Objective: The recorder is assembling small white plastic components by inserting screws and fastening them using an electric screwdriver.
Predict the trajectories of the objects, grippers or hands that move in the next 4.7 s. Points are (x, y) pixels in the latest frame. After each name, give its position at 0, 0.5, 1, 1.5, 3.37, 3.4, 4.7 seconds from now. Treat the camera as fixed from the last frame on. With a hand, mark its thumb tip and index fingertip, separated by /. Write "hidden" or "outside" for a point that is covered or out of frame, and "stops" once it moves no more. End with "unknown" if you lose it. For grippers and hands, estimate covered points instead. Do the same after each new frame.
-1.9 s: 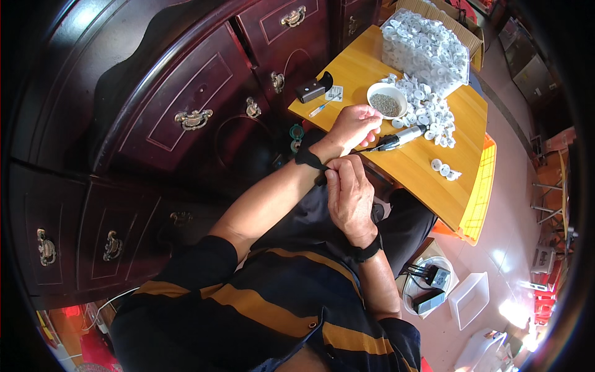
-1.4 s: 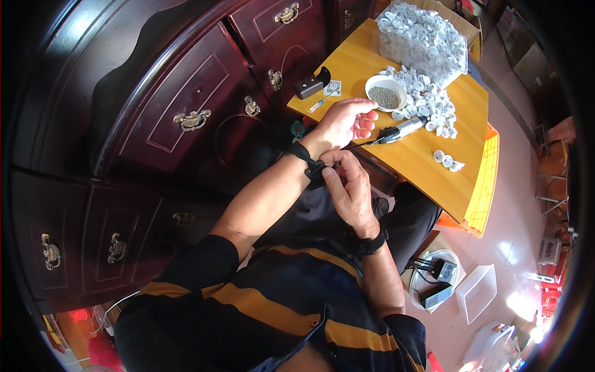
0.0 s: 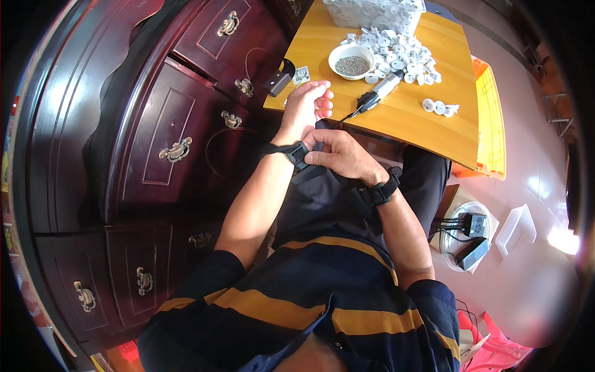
left hand: (320, 86)/(326, 84) (343, 88)/(344, 89) (365, 120)/(360, 116) (376, 148)/(375, 143) (366, 173)/(361, 171) (367, 170)/(361, 169) (342, 98)/(353, 100)
right hand: (308, 161)/(308, 153) (323, 159)/(329, 147) (313, 184)/(310, 167) (336, 183)/(333, 177) (321, 209)/(312, 215) (321, 208)/(313, 212) (324, 174)/(327, 171)

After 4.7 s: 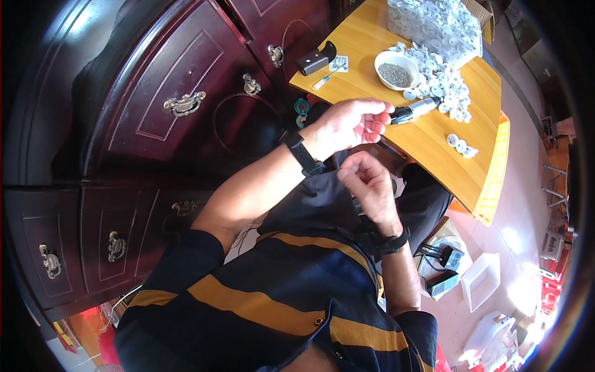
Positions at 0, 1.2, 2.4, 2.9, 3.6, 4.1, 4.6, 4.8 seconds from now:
silver electric screwdriver: (416, 110) (416, 110) (416, 110) (416, 110) (419, 109) (379, 115) (338, 147) (335, 145)
left hand: (380, 103)/(390, 109) (333, 59)/(356, 71) (322, 44)/(339, 50) (379, 117)/(375, 106) (410, 127)/(401, 111) (369, 140)/(371, 132) (337, 175)/(339, 154) (336, 170)/(338, 153)
right hand: (341, 173)/(344, 171) (362, 147)/(355, 139) (294, 171)/(314, 158) (351, 173)/(356, 166) (430, 130)/(428, 131) (435, 101)/(433, 103) (396, 78)/(398, 79) (395, 79)/(397, 79)

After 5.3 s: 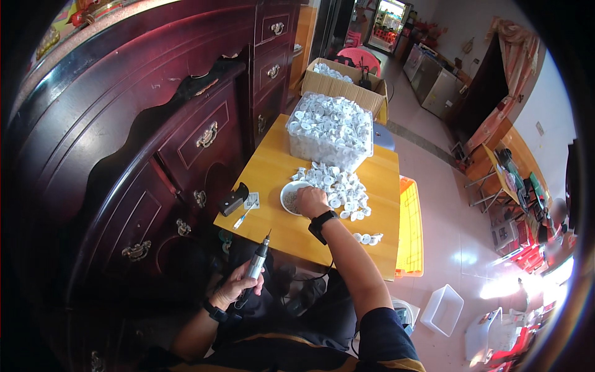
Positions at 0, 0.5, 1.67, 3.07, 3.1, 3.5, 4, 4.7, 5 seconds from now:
silver electric screwdriver: (256, 266) (257, 267) (261, 271) (270, 275) (269, 275) (268, 272) (279, 272) (286, 266) (285, 265)
small white plastic component: hidden hidden hidden (328, 221) (326, 222) (310, 225) stops
left hand: (256, 281)/(263, 271) (257, 281)/(265, 269) (260, 280)/(268, 272) (269, 288)/(277, 275) (269, 289)/(277, 276) (262, 286)/(271, 271) (274, 286)/(275, 269) (289, 283)/(286, 263) (289, 282)/(285, 264)
right hand: (297, 198)/(301, 198) (299, 211)/(295, 213) (286, 230)/(282, 238) (324, 220)/(328, 220) (322, 221)/(326, 221) (310, 223)/(311, 220) (310, 228)/(311, 219) stops

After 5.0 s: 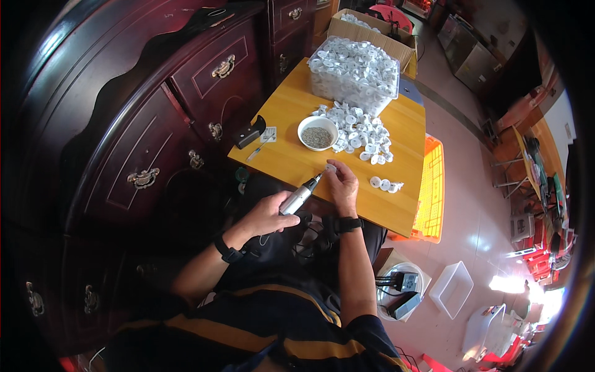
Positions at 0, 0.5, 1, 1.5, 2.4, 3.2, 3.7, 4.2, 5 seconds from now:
silver electric screwdriver: (297, 200) (298, 198) (299, 198) (299, 197) (286, 211) (275, 221) (277, 216) (272, 214) (269, 216)
small white plastic component: (331, 168) (330, 169) (331, 169) (332, 171) hidden hidden hidden (368, 182) (368, 182)
left hand: (300, 220)/(298, 202) (301, 217)/(299, 201) (302, 217)/(300, 200) (301, 213)/(304, 201) (284, 226)/(290, 216) (276, 239)/(281, 219) (277, 236)/(285, 213) (273, 235)/(280, 217) (269, 233)/(274, 220)
right hand: (328, 171)/(329, 162) (328, 171)/(330, 162) (328, 172)/(329, 163) (327, 173)/(329, 163) (352, 172)/(352, 170) (319, 142)/(321, 138) (332, 130)/(331, 130) (308, 173)/(305, 172) (302, 179)/(301, 176)

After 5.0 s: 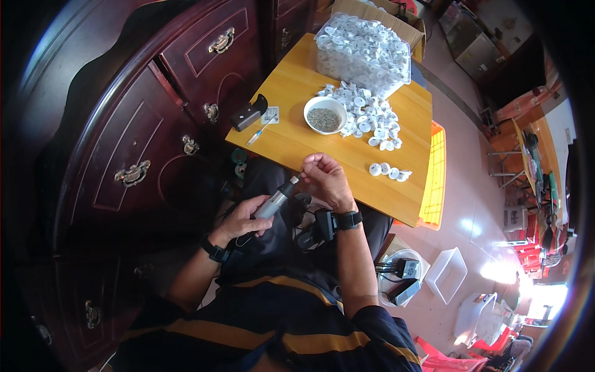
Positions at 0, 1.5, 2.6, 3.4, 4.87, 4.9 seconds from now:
silver electric screwdriver: (272, 205) (270, 199) (289, 189) (290, 188) stops
small white plastic component: hidden (354, 135) (347, 144) (335, 150) (332, 157) (331, 157)
left hand: (274, 224)/(278, 208) (268, 218)/(273, 208) (290, 207)/(295, 191) (292, 205)/(297, 190) (298, 206)/(299, 196) (298, 206)/(299, 196)
right hand: (307, 164)/(306, 161) (354, 133)/(358, 128) (344, 145)/(347, 139) (334, 151)/(335, 142) (328, 159)/(330, 151) (328, 159)/(329, 151)

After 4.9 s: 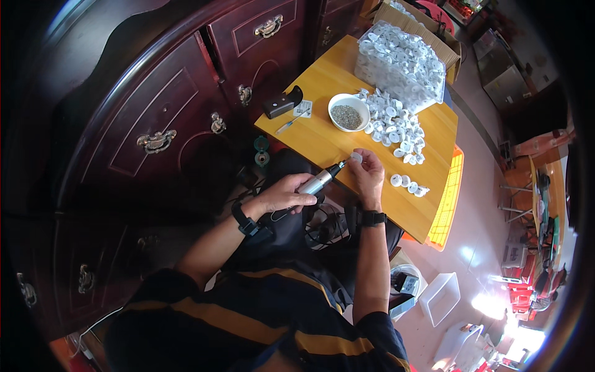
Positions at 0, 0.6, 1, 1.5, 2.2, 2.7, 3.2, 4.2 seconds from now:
silver electric screwdriver: (315, 183) (317, 181) (315, 181) (314, 179) (306, 178) stops
small white plastic component: (356, 158) (358, 158) (356, 158) (355, 157) (398, 150) (407, 195) stops
left hand: (317, 200)/(318, 191) (317, 195)/(318, 189) (315, 193)/(317, 190) (311, 192)/(315, 188) (303, 191)/(309, 185) (299, 190)/(304, 185) (300, 189)/(308, 181) (302, 193)/(302, 187)
right hand: (352, 159)/(354, 152) (352, 158)/(355, 152) (349, 158)/(353, 153) (350, 156)/(352, 152) (394, 154)/(397, 144) (345, 116)/(350, 113) (361, 108)/(362, 107) (344, 144)/(344, 142)

